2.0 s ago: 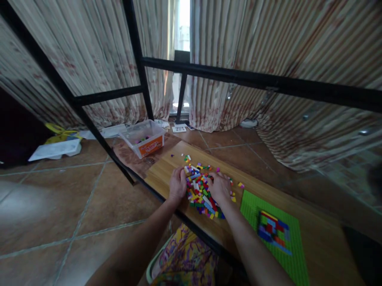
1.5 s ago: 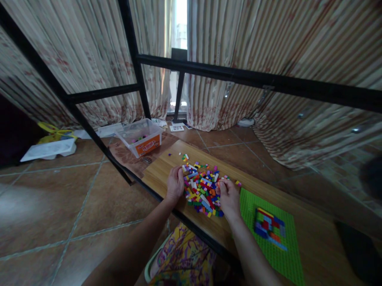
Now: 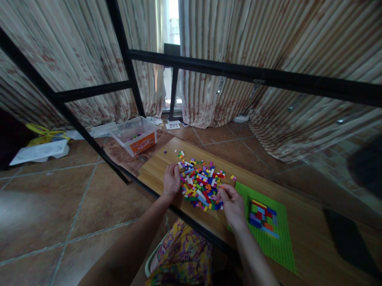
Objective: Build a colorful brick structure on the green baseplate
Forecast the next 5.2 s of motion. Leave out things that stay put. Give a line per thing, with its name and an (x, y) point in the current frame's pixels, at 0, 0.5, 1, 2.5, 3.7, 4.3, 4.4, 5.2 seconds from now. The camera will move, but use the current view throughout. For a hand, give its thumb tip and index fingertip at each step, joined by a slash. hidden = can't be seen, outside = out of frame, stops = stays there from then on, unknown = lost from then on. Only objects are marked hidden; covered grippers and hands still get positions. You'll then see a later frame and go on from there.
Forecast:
orange brick: hidden hidden hidden (279, 216) (263, 216) stops
right hand: (220, 188)/(218, 187) (217, 189)/(210, 184) (211, 188)/(207, 184) (278, 218)/(278, 214) (264, 218)/(263, 212) stops

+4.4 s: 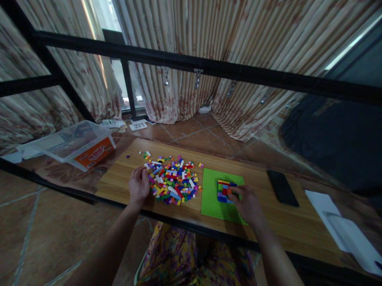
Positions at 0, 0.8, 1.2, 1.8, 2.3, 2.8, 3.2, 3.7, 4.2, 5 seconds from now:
right hand: (230, 194)/(228, 191) (230, 194)/(229, 188) (229, 189)/(231, 189) (229, 189)/(230, 193) (238, 190)/(236, 192) (204, 188)/(201, 186) (194, 181)/(192, 179) (188, 177)/(187, 177) (180, 182)/(178, 182) (172, 164)/(170, 165)

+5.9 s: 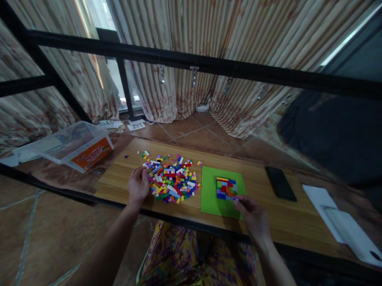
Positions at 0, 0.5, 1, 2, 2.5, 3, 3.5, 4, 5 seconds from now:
small lilac brick: (235, 199) (232, 197) (228, 194) (227, 193) (227, 193) (227, 194) hidden hidden hidden
right hand: (235, 201)/(236, 199) (227, 195)/(224, 195) (229, 194)/(226, 196) (229, 194)/(226, 195) (229, 195)/(227, 194) (229, 195)/(227, 194) (232, 189)/(236, 184) (228, 190)/(233, 183) (235, 189)/(236, 185)

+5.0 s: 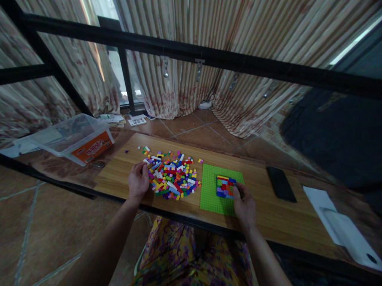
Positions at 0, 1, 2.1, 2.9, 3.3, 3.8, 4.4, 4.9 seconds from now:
white brick: hidden hidden hidden hidden hidden hidden (178, 176) (192, 187)
left hand: (146, 165)/(148, 165) (225, 205)/(227, 191) (223, 200)/(229, 192) (172, 202)/(176, 199) (178, 192)/(182, 184) (176, 184)/(181, 180) (180, 178)/(180, 174) (196, 192)/(197, 186)
right hand: (235, 188)/(236, 184) (255, 194)/(249, 192) (250, 194)/(244, 193) stops

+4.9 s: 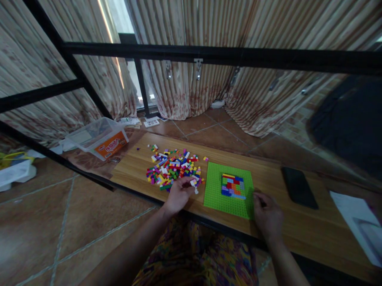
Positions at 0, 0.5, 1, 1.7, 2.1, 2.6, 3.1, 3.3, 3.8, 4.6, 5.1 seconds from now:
white brick: (193, 183) (197, 185) (222, 187) (227, 190) (226, 191) (225, 192) (227, 192) (227, 192) (226, 187) hidden hidden
left hand: (197, 188)/(199, 183) (201, 190)/(199, 187) (217, 189)/(216, 188) (226, 193)/(222, 194) (231, 198)/(224, 193) (223, 202)/(222, 196) (223, 198)/(224, 194) (224, 200)/(224, 192) (222, 193)/(224, 188) (192, 180)/(198, 174) (197, 178)/(200, 179)

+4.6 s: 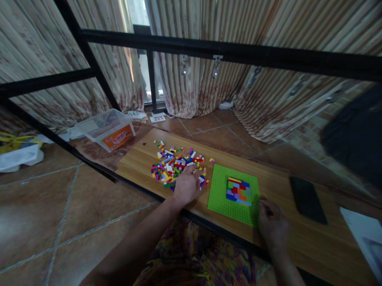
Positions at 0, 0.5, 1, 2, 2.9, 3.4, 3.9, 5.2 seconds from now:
long white brick: hidden hidden (226, 187) (240, 197) (237, 197) (241, 199) stops
left hand: (197, 181)/(203, 174) (202, 179)/(205, 180) (220, 189)/(224, 190) (228, 197)/(233, 200) (230, 200)/(235, 202) (222, 196)/(231, 190) (216, 203)/(226, 197) (186, 193)/(193, 190)
right hand: (262, 204)/(259, 203) (262, 204)/(259, 203) (262, 203)/(259, 203) (263, 202)/(258, 202) (239, 196)/(255, 193) (245, 197)/(250, 193) (250, 189)/(248, 186) (252, 185)/(248, 184)

